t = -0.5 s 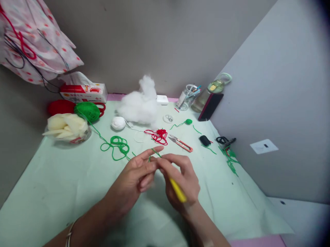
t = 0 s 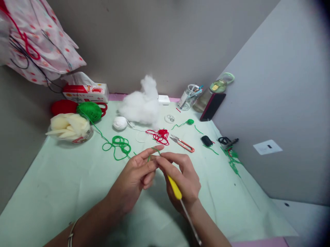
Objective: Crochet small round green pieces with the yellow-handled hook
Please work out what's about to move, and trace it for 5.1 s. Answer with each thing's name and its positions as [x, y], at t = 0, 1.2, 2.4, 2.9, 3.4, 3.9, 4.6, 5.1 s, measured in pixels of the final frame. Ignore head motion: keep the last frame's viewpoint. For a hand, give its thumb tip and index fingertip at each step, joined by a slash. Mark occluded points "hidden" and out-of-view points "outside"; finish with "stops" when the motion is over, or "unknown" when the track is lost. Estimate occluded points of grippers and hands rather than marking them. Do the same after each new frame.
yellow-handled crochet hook: [175, 188] [202, 171] [196, 153] [203, 168] [183, 180] [194, 151] [199, 156] [202, 163]
small round green crochet piece: [153, 159] [158, 159] [159, 162] [157, 159] [159, 163] [161, 162] [159, 160] [155, 156]
right hand: [164, 164]/[156, 158] [178, 162]/[169, 157] [183, 153]/[174, 156] [180, 160]/[170, 156] [168, 164]/[161, 158] [181, 151]/[173, 154] [183, 154]/[174, 154] [180, 156]/[173, 152]

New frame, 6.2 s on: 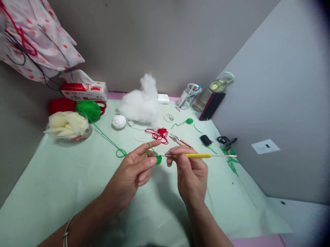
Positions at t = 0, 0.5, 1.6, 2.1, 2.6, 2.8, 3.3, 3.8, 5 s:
yellow-handled crochet hook: [196, 156] [200, 157] [198, 156] [201, 160] [194, 150] [192, 172] [189, 163] [191, 155] [178, 185]
right hand: [180, 153]/[171, 154] [181, 153]/[173, 152] [181, 154]/[173, 154] [181, 154]/[175, 152] [182, 149]/[173, 153] [169, 163]/[160, 158] [171, 155]/[162, 156] [177, 152]/[168, 154] [164, 165]/[157, 158]

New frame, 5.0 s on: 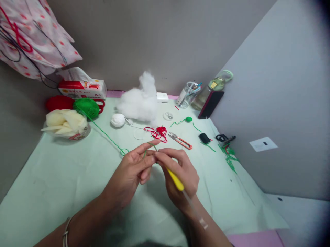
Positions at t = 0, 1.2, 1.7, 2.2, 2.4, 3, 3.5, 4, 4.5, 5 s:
yellow-handled crochet hook: [176, 180] [196, 165] [174, 181] [191, 146] [191, 145] [183, 179] [191, 154] [197, 157] [197, 155] [202, 162]
left hand: [161, 154]/[161, 142] [158, 150]/[161, 142] [159, 152]/[162, 144] [161, 154]/[162, 145] [159, 155]/[160, 146] [161, 157]/[156, 139] [161, 155]/[162, 144] [159, 154]/[161, 143] [159, 152]/[159, 142] [158, 152]/[159, 152]
right hand: [162, 161]/[155, 154] [174, 157]/[166, 152] [163, 161]/[155, 155] [179, 146]/[171, 148] [181, 145]/[171, 150] [164, 164]/[156, 156] [175, 151]/[166, 149] [181, 151]/[171, 151] [177, 150]/[172, 150] [181, 156]/[172, 155]

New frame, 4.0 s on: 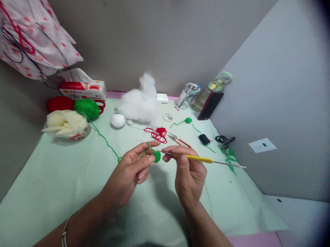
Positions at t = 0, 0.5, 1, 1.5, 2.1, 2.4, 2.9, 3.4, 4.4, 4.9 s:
yellow-handled crochet hook: [197, 158] [196, 156] [201, 163] [181, 193] [196, 174] [194, 176] [191, 147] [196, 157] [195, 167] [192, 148]
left hand: [159, 154]/[161, 144] [159, 153]/[160, 143] [158, 153]/[159, 153] [161, 153]/[160, 149] [156, 149]/[158, 149] [158, 152]/[159, 149] [159, 154]/[158, 139] [157, 156]/[156, 141] [158, 152]/[162, 146] [158, 156]/[161, 145]
right hand: [181, 152]/[171, 152] [177, 151]/[172, 151] [181, 157]/[172, 156] [166, 166]/[158, 159] [174, 162]/[168, 158] [173, 162]/[165, 158] [181, 145]/[173, 151] [176, 155]/[166, 158] [173, 156]/[165, 153] [179, 146]/[170, 152]

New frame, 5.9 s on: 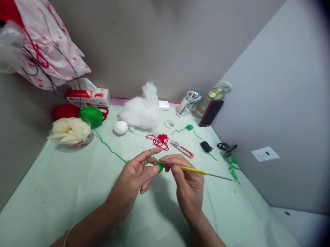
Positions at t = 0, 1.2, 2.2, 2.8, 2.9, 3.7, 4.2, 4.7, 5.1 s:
yellow-handled crochet hook: [193, 170] [178, 192] [197, 160] [201, 172] [200, 176] [176, 195] [192, 159] [177, 199] [190, 174]
right hand: [172, 164]/[164, 163] [166, 169]/[158, 164] [183, 158]/[172, 162] [180, 166]/[170, 166] [179, 169]/[169, 168] [164, 172]/[157, 165] [179, 157]/[170, 160] [166, 174]/[156, 168] [167, 168]/[159, 164]

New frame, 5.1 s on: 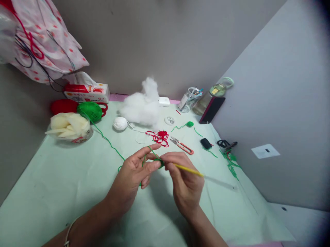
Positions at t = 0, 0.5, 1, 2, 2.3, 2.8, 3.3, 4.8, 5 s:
yellow-handled crochet hook: [190, 170] [191, 160] [190, 180] [188, 162] [191, 153] [198, 172] [181, 186] [175, 191] [198, 161]
right hand: [167, 163]/[159, 159] [174, 156]/[166, 156] [169, 168]/[158, 164] [173, 156]/[166, 157] [181, 152]/[172, 158] [175, 163]/[167, 159] [167, 166]/[159, 160] [163, 169]/[155, 162] [178, 158]/[171, 158]

